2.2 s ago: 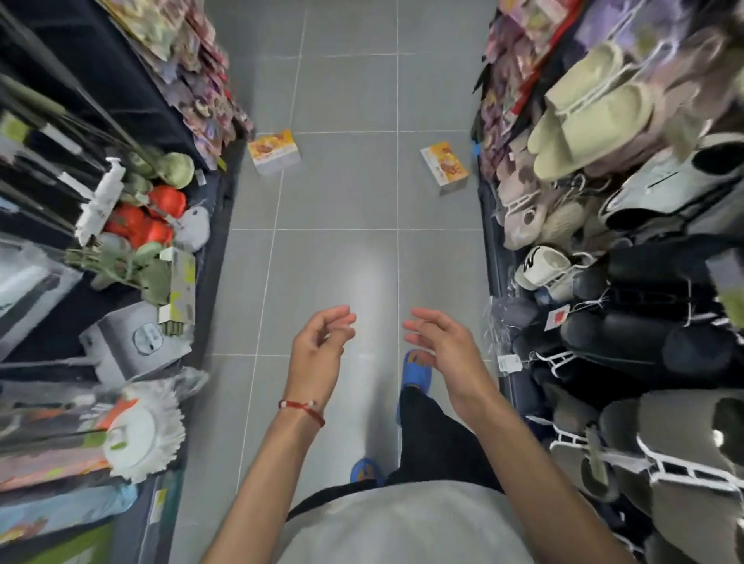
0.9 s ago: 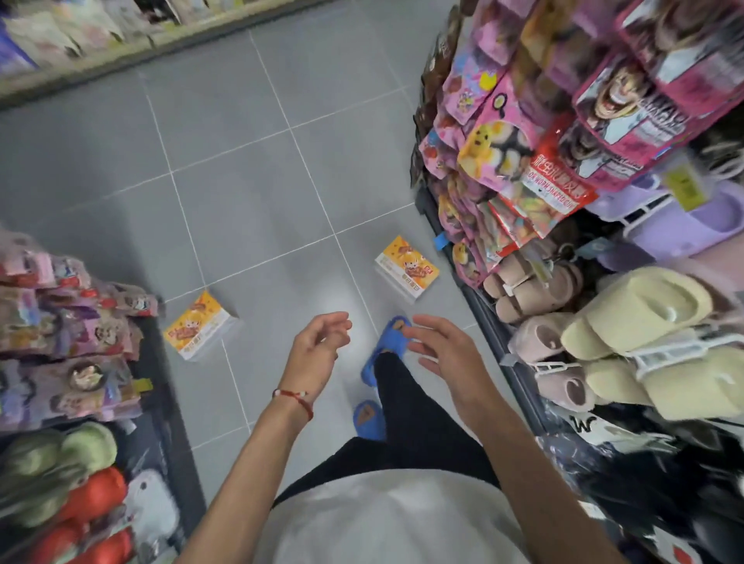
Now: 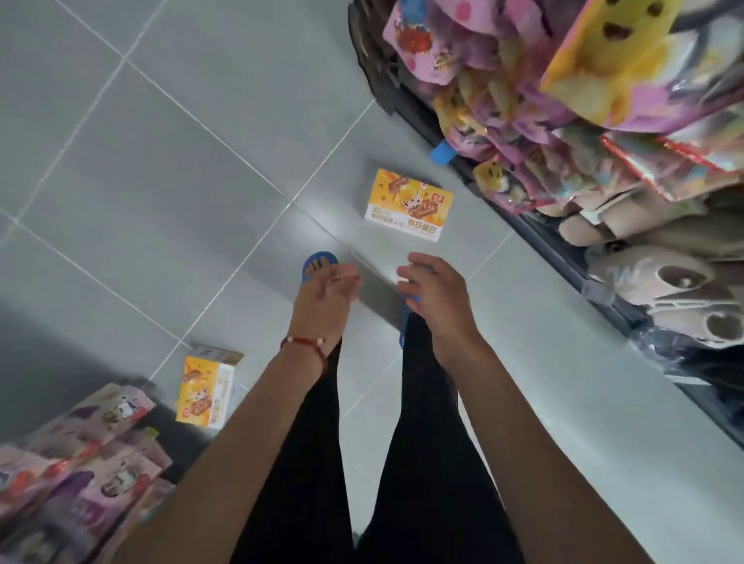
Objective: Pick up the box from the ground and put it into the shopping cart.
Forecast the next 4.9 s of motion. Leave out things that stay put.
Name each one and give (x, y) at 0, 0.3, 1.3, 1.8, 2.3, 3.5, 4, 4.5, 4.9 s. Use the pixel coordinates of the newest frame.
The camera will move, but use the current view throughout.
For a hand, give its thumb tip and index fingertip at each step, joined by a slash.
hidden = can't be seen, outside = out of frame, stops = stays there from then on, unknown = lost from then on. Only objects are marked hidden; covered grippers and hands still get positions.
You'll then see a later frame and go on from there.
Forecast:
orange and white snack box: (409, 205) (409, 205) (409, 205) (394, 225) (360, 246) (507, 463) outside outside outside
left hand: (356, 280)/(362, 274) (361, 265)/(367, 261) (389, 198)/(382, 203) (377, 223)/(361, 221) (324, 239)/(303, 245) (468, 380)/(414, 277) outside/(669, 488) outside outside
right hand: (404, 270)/(403, 256) (406, 262)/(404, 248) (437, 218)/(435, 223) (425, 227)/(426, 238) (404, 235)/(411, 241) outside/(627, 449) outside outside outside

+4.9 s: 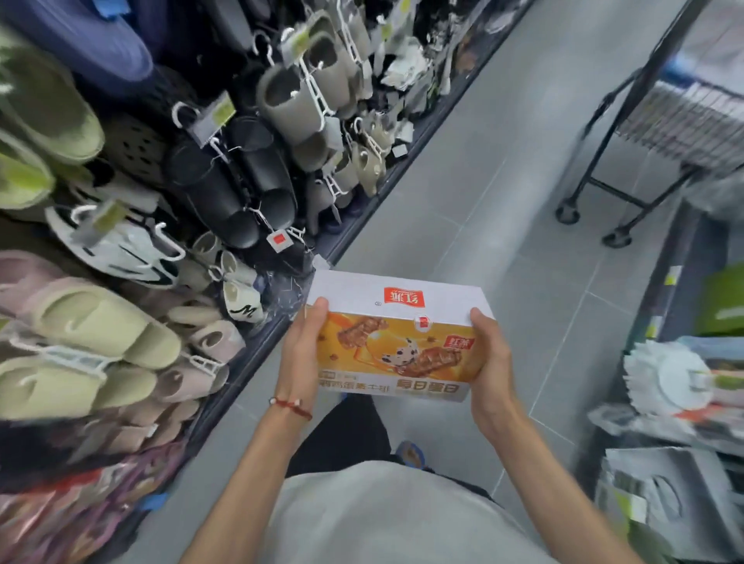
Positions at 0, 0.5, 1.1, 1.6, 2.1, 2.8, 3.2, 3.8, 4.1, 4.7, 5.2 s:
orange and white snack box: (398, 336) (463, 189) (553, 74) (629, 1) outside outside outside outside outside outside outside
left hand: (325, 298)/(344, 301) (427, 90)/(424, 123) outside/(538, 19) outside outside outside outside outside outside outside outside
right hand: (472, 313)/(449, 315) (533, 159)/(513, 173) (632, 32)/(610, 48) outside outside outside outside outside outside outside outside

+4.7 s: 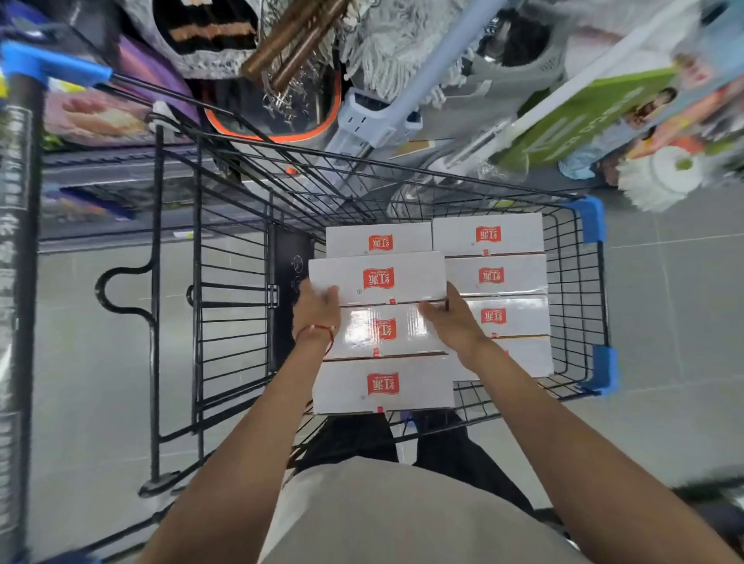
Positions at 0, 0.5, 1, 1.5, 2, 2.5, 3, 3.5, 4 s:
orange and white snack box: (378, 279) (370, 259) (370, 259) (370, 259) hidden hidden hidden hidden hidden
left hand: (335, 287)/(318, 284) (413, 326)/(397, 292) (721, 492)/outside outside outside outside outside outside outside
right hand: (419, 300)/(425, 285) (530, 370)/(528, 352) outside outside outside outside outside outside outside

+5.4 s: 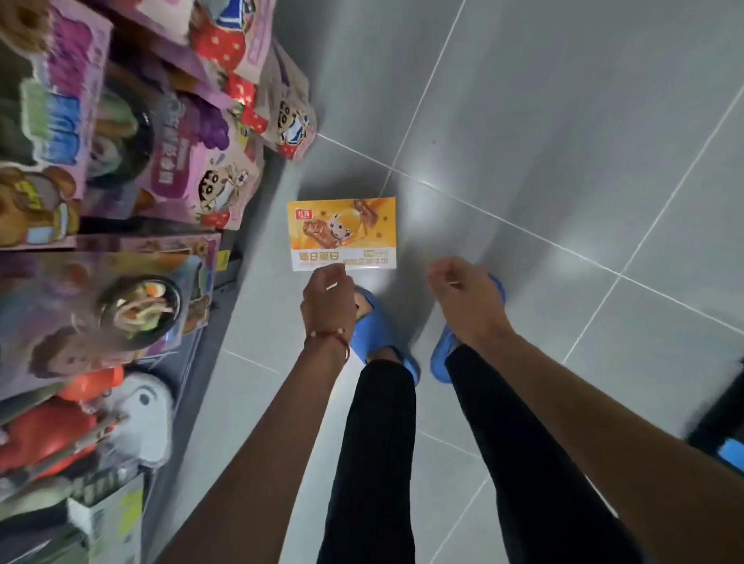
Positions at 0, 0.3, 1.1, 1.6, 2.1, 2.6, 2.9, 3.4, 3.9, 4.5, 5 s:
orange and white snack box: (342, 234) (342, 234) (358, 261) (409, 317) (474, 525) hidden hidden outside outside outside outside
left hand: (345, 277)/(346, 266) (317, 235)/(302, 234) (319, 227)/(303, 244) (308, 283)/(293, 299) outside/(226, 548) unknown
right hand: (438, 274)/(429, 277) (406, 243)/(401, 248) (384, 223)/(397, 231) (460, 270)/(494, 272) (683, 563)/(652, 372) unknown

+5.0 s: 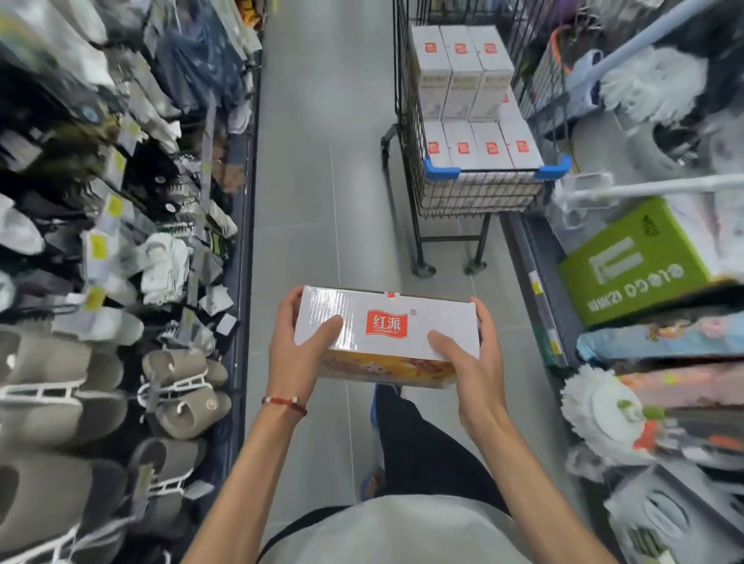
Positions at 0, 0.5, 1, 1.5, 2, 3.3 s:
orange and white snack box: (387, 335) (344, 135) (351, 23) outside outside (518, 47)
left hand: (338, 319)/(312, 288) (305, 120)/(285, 103) outside outside outside (511, 27)/(516, 32)
right hand: (432, 333)/(470, 298) (380, 136)/(412, 116) (378, 30)/(416, 28) outside outside (514, 52)/(532, 73)

